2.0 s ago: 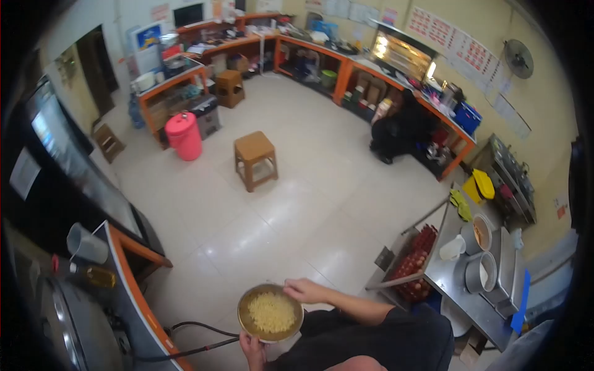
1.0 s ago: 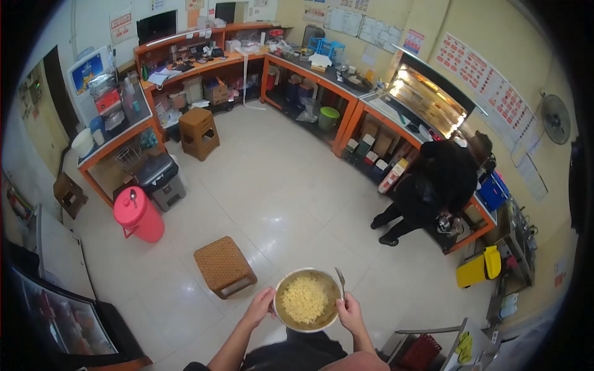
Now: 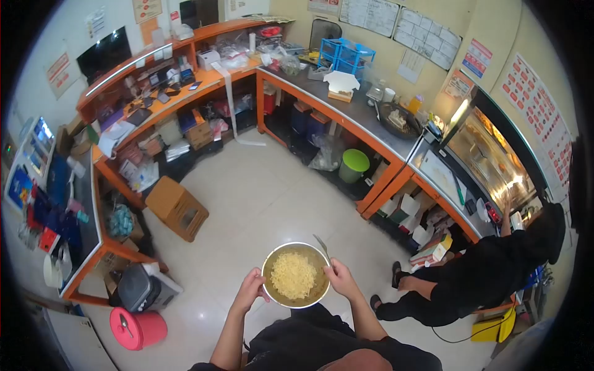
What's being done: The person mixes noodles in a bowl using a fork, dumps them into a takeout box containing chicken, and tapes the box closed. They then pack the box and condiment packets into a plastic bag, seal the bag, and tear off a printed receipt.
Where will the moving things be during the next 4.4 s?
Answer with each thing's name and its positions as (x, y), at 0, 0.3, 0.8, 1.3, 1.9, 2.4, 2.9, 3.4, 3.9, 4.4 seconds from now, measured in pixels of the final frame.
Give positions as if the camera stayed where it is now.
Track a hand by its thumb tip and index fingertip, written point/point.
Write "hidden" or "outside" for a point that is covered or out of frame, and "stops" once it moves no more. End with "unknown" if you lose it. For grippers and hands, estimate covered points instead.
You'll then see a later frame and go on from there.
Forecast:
metal bowl of noodles: (296, 275) (309, 195) (302, 111) (305, 81) (307, 74) (309, 74) (304, 70) (307, 71) (308, 76) (333, 93)
metal fork: (324, 250) (328, 176) (331, 104) (317, 74) (315, 74) (315, 75) (313, 66) (309, 64) (310, 73) (333, 87)
left hand: (263, 276)/(263, 279) (287, 199)/(284, 199) (288, 114)/(286, 115) (296, 84)/(295, 84) (299, 76)/(298, 76) (301, 76)/(300, 76) (298, 72)/(297, 72) (298, 72)/(297, 72) (298, 76)/(297, 76) (322, 93)/(320, 93)
right hand: (325, 272)/(329, 277) (331, 186)/(336, 192) (333, 110)/(331, 109) (324, 75)/(322, 75) (315, 73)/(313, 75) (316, 74)/(314, 76) (320, 69)/(316, 65) (314, 64)/(312, 64) (313, 75)/(311, 72) (339, 88)/(337, 87)

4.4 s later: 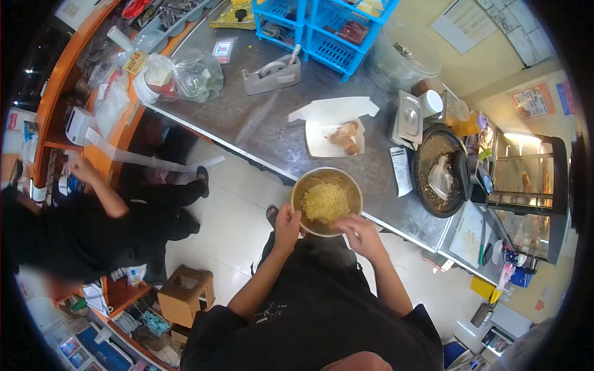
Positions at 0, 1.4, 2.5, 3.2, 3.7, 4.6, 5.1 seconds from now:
metal bowl of noodles: (327, 201) (359, 183) (369, 186) (373, 186) (375, 185) (370, 179) (368, 175)
metal fork: (329, 224) (368, 189) (379, 186) (388, 183) (385, 187) (383, 194) (381, 199)
left hand: (299, 211)/(296, 214) (338, 195)/(335, 198) (349, 193)/(346, 197) (354, 194)/(351, 199) (356, 193)/(353, 198) (349, 188)/(347, 193) (347, 186)/(344, 192)
right hand: (344, 227)/(339, 225) (379, 188)/(374, 189) (388, 186)/(384, 184) (393, 184)/(388, 184) (390, 184)/(384, 185) (419, 204)/(414, 200) (389, 199)/(383, 198)

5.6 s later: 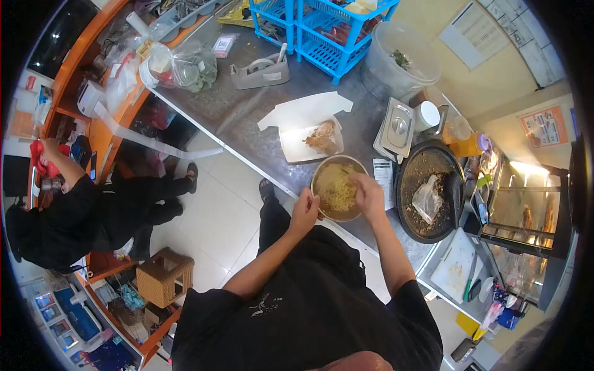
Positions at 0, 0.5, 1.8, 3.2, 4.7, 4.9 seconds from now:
metal fork: (348, 174) (346, 197) (347, 204) (360, 170) (341, 196) (363, 178)
left hand: (317, 195)/(313, 201) (311, 191)/(307, 197) (311, 191)/(307, 197) (312, 192)/(309, 197) (308, 186)/(310, 193) (308, 189)/(310, 195)
right hand: (361, 186)/(354, 177) (352, 196)/(349, 196) (356, 204)/(350, 202) (367, 176)/(362, 170) (352, 199)/(348, 195) (371, 177)/(367, 175)

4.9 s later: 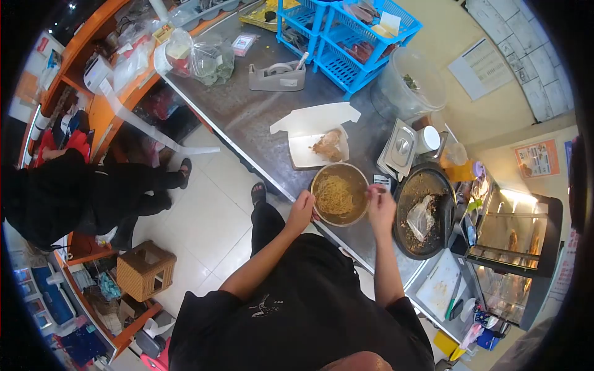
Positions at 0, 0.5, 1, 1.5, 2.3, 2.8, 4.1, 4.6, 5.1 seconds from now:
metal fork: (368, 190) (356, 195) (369, 198) (351, 193) (348, 197) (359, 192) (343, 208) (335, 197) (343, 200)
right hand: (375, 190)/(371, 188) (375, 191)/(368, 190) (384, 200)/(380, 198) (359, 189)/(354, 189) (364, 200)/(359, 200) (361, 189)/(356, 191) (353, 208)/(350, 204) (348, 193)/(345, 192) (351, 195)/(348, 195)

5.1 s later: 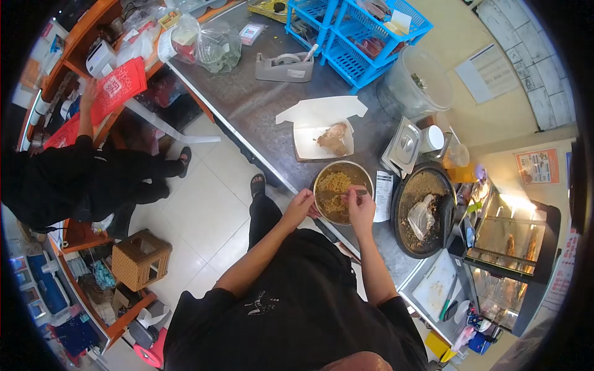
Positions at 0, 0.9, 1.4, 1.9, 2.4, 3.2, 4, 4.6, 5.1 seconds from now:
metal fork: (346, 194) (356, 194) (379, 193) (377, 193) (361, 191) (378, 188) (363, 193) (386, 190) (349, 193)
right hand: (355, 189)/(352, 189) (363, 190)/(357, 190) (395, 191)/(389, 190) (390, 196)/(386, 194) (368, 187)/(362, 187) (395, 195)/(389, 191) (374, 189)/(368, 189) (397, 191)/(393, 189) (360, 203)/(355, 195)

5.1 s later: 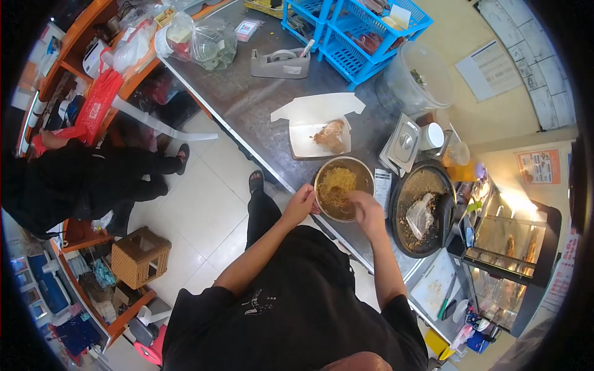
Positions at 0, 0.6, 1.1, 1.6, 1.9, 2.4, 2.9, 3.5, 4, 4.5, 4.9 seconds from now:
metal fork: (345, 192) (358, 191) (358, 185) (340, 196) (331, 210) (351, 168) (338, 201) (360, 189) (357, 194) (363, 184) (393, 191)
right hand: (356, 202)/(352, 195) (363, 195)/(361, 191) (363, 193)/(358, 187) (351, 203)/(345, 198) (350, 216)/(340, 210) (362, 177)/(357, 170) (351, 205)/(345, 200) (369, 194)/(365, 191) (367, 192)/(362, 192) (373, 189)/(370, 184) (404, 195)/(399, 192)

